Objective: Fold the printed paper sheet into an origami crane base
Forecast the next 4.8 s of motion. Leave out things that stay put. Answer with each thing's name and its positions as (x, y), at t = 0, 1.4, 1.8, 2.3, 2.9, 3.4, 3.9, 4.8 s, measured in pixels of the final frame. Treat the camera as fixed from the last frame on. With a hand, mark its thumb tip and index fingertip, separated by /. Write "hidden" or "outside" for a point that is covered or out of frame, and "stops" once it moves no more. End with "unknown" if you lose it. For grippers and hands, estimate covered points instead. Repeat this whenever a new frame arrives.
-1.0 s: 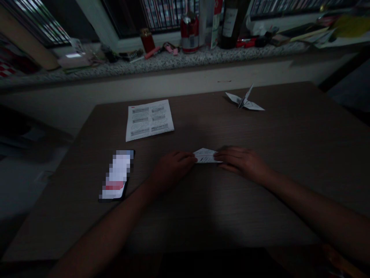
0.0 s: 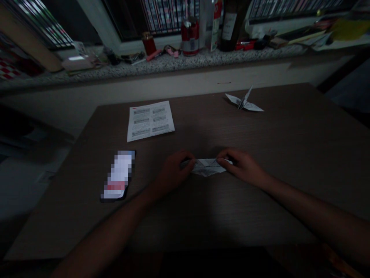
partly folded printed paper: (207, 166) (209, 161) (207, 161) (208, 153) (211, 154) (206, 156) (205, 162) (206, 161)
left hand: (194, 161)/(194, 163) (198, 171)/(205, 161) (195, 166)/(201, 158) (194, 162)/(199, 151) (203, 177)/(209, 160) (200, 170)/(203, 156) (190, 165)/(203, 157) (202, 170)/(205, 167)
right hand: (219, 160)/(217, 161) (217, 169)/(210, 162) (219, 166)/(211, 161) (222, 154)/(219, 152) (219, 158)/(213, 152) (215, 173)/(207, 166) (216, 169)/(206, 162) (214, 169)/(208, 167)

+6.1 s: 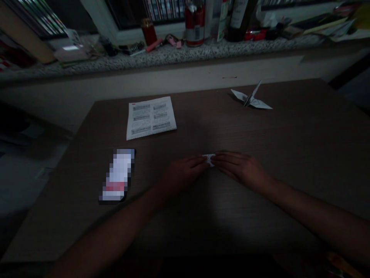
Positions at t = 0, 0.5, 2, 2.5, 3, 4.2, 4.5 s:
left hand: (201, 170)/(210, 165) (200, 169)/(211, 164) (197, 171)/(210, 165) (197, 172)/(209, 165) (191, 178)/(200, 168) (199, 176)/(206, 164) (200, 175)/(207, 165)
right hand: (219, 168)/(210, 165) (222, 170)/(210, 164) (221, 173)/(210, 165) (230, 172)/(217, 166) (231, 172)/(217, 165) (224, 171)/(216, 167) (223, 169)/(213, 164)

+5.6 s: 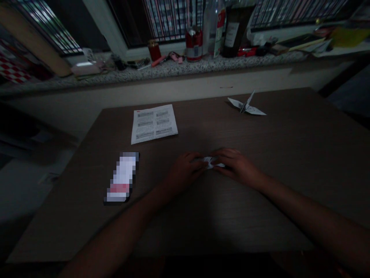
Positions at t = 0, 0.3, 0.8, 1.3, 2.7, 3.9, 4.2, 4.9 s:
left hand: (205, 170)/(208, 166) (205, 169)/(208, 165) (204, 165)/(207, 164) (206, 165)/(208, 164) (201, 163)/(202, 163) (206, 165)/(206, 165) (208, 167)/(208, 168) (204, 167)/(205, 167)
right hand: (215, 168)/(211, 165) (215, 167)/(211, 165) (214, 166)/(209, 158) (214, 164)/(213, 163) (219, 162)/(218, 161) (217, 164)/(217, 163) stops

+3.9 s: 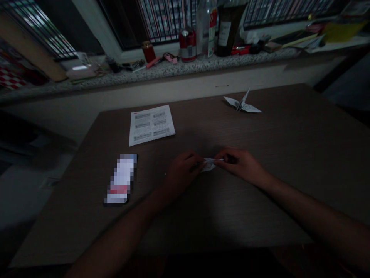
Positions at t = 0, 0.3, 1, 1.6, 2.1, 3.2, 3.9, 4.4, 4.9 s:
left hand: (204, 165)/(204, 164) (206, 167)/(206, 167) (202, 166)/(203, 166) (201, 165)/(201, 165) (204, 168)/(205, 166) (193, 161)/(194, 161) (198, 166)/(200, 162) (200, 167)/(202, 167) (201, 171)/(204, 164)
right hand: (214, 163)/(215, 162) (211, 166)/(213, 167) (218, 165)/(214, 164) (219, 162)/(215, 164) (213, 164)/(213, 166) (220, 157)/(220, 158) (215, 163)/(216, 161) (214, 165)/(214, 164) (218, 158)/(215, 158)

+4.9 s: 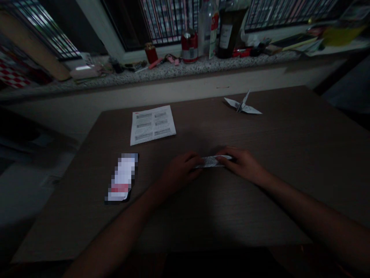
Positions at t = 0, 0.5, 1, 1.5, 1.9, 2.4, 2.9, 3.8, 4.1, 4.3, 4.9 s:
partly folded printed paper: (209, 161) (206, 161) (206, 163) (206, 163) (206, 163) (205, 163) (199, 173) (207, 173) stops
left hand: (201, 171)/(204, 164) (197, 166)/(199, 162) (198, 164)/(199, 160) (199, 168)/(201, 166) (199, 169)/(201, 166) (199, 171)/(200, 164) (202, 172)/(202, 170) (208, 163)/(206, 161) (205, 159)/(203, 159) (204, 159)/(202, 158) (197, 152)/(195, 155)
right hand: (218, 158)/(215, 158) (215, 162)/(213, 159) (212, 162)/(210, 160) (213, 167)/(211, 165) (215, 172)/(209, 167) (214, 168)/(208, 162) (213, 166)/(208, 164) (209, 163)/(211, 165) (204, 161)/(205, 164) (203, 160)/(205, 166) (205, 163)/(206, 167)

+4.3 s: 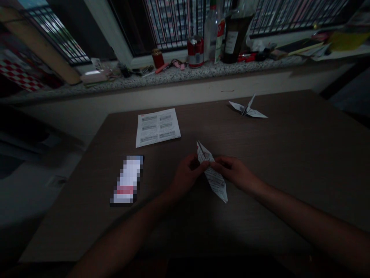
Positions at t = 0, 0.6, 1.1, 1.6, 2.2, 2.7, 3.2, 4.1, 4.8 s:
partly folded printed paper: (212, 171) (213, 173) (213, 174) (217, 178) (219, 179) (220, 179) (221, 179) stops
left hand: (210, 162)/(207, 162) (202, 155)/(200, 158) (203, 157)/(201, 158) (205, 159)/(204, 160) (193, 149)/(202, 160) (205, 159)/(204, 163) (206, 160)/(206, 163) (202, 157)/(204, 164) (201, 156)/(204, 165)

